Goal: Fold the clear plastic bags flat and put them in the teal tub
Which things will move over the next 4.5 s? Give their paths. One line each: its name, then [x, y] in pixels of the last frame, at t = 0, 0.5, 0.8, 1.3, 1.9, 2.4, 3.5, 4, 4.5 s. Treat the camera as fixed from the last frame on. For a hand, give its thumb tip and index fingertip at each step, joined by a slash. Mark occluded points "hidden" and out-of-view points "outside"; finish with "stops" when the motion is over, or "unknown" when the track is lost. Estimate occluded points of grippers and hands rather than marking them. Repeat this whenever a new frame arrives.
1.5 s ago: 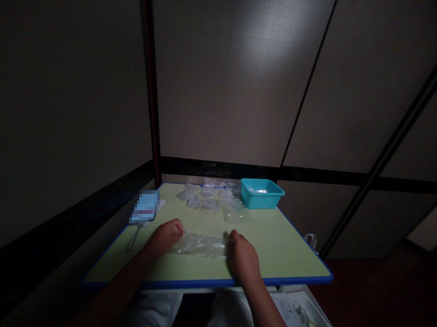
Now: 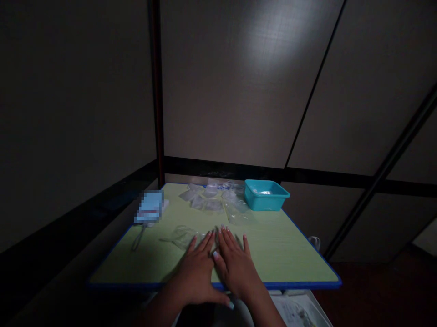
clear plastic bag: [206, 243] [206, 247] [202, 251] [201, 252] [201, 252] [205, 251] [205, 253] [208, 252] [207, 250]
left hand: [226, 307]/[226, 242] [190, 261]/[190, 242] [173, 267]/[174, 263] [171, 262]/[171, 265] [162, 262]/[164, 264] [219, 318]/[218, 259] [202, 293]/[203, 255] [197, 259]/[201, 236] [218, 281]/[218, 242]

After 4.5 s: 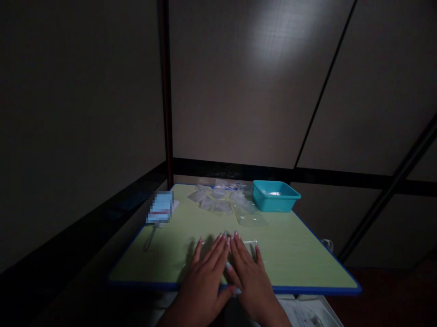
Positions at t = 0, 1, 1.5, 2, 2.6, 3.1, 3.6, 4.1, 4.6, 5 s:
left hand: [230, 283]/[230, 244] [207, 256]/[208, 235] [206, 252]/[207, 233] [209, 257]/[208, 236] [207, 255]/[214, 237] [263, 295]/[255, 250] [268, 317]/[253, 249] [261, 305]/[249, 248] [229, 273]/[228, 242] [215, 255]/[211, 232]
right hand: [228, 267]/[229, 241] [265, 240]/[263, 240] [264, 244]/[263, 246] [262, 245]/[264, 247] [266, 244]/[262, 230] [267, 245]/[259, 228] [254, 240]/[251, 224] [245, 245]/[244, 229] [244, 245]/[244, 229] unknown

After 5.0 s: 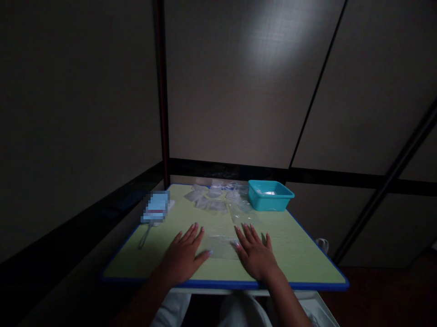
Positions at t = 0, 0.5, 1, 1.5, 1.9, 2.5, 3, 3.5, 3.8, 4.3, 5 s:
clear plastic bag: [217, 247] [219, 248] [222, 247] [219, 247] [219, 247] [221, 247] [222, 248] [222, 249] [222, 248] [219, 242] [210, 240]
left hand: [209, 253]/[205, 230] [227, 261]/[221, 233] [229, 255]/[226, 234] [203, 244]/[205, 227] [207, 244]/[201, 224] [235, 270]/[224, 235] stops

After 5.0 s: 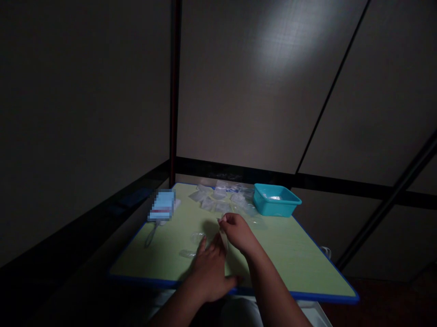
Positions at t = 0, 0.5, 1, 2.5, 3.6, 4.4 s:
clear plastic bag: [217, 243] [218, 242] [218, 243] [205, 242] [207, 245] [209, 244]
left hand: [241, 279]/[230, 240] [243, 278]/[230, 240] [234, 274]/[232, 239] [235, 270]/[237, 243] [220, 268]/[227, 240] [226, 268]/[230, 247]
right hand: [219, 220]/[222, 228] [230, 219]/[225, 224] [220, 250]/[228, 238] [200, 260]/[202, 240] [235, 288]/[219, 259] [232, 286]/[221, 253]

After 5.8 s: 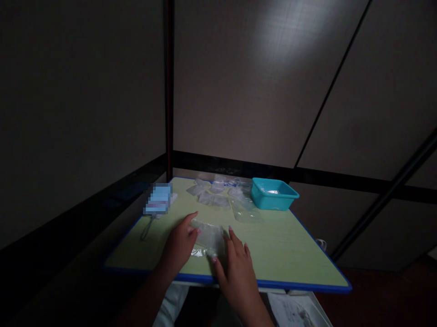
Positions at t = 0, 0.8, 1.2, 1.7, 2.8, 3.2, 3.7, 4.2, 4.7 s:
clear plastic bag: [208, 240] [203, 241] [203, 241] [202, 245] [201, 245] [203, 247] [204, 248] [205, 247] [206, 244]
left hand: [198, 229]/[198, 213] [187, 236]/[191, 223] [189, 236]/[192, 224] [188, 243]/[192, 230] [189, 263]/[198, 255] [191, 266]/[205, 255] [192, 274]/[206, 263] [193, 275]/[206, 265] [193, 282]/[206, 268]
right hand: [219, 259]/[222, 238] [207, 251]/[213, 226] [202, 255]/[210, 226] unknown

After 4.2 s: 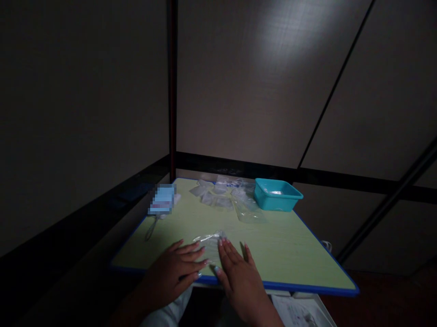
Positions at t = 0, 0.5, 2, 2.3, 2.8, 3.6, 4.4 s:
clear plastic bag: [210, 248] [210, 245] [214, 243] [215, 244] [213, 243] [214, 243] [214, 240]
left hand: [197, 276]/[210, 265] [198, 283]/[210, 269] [217, 256]/[218, 233] [242, 249]/[232, 226] [235, 251]/[224, 232] [214, 257]/[206, 234] [241, 243]/[236, 227]
right hand: [218, 268]/[218, 243] [200, 259]/[196, 239] [223, 238]/[226, 222] [229, 241]/[233, 221] [226, 241]/[226, 224] [226, 241]/[227, 223] [224, 250]/[225, 226]

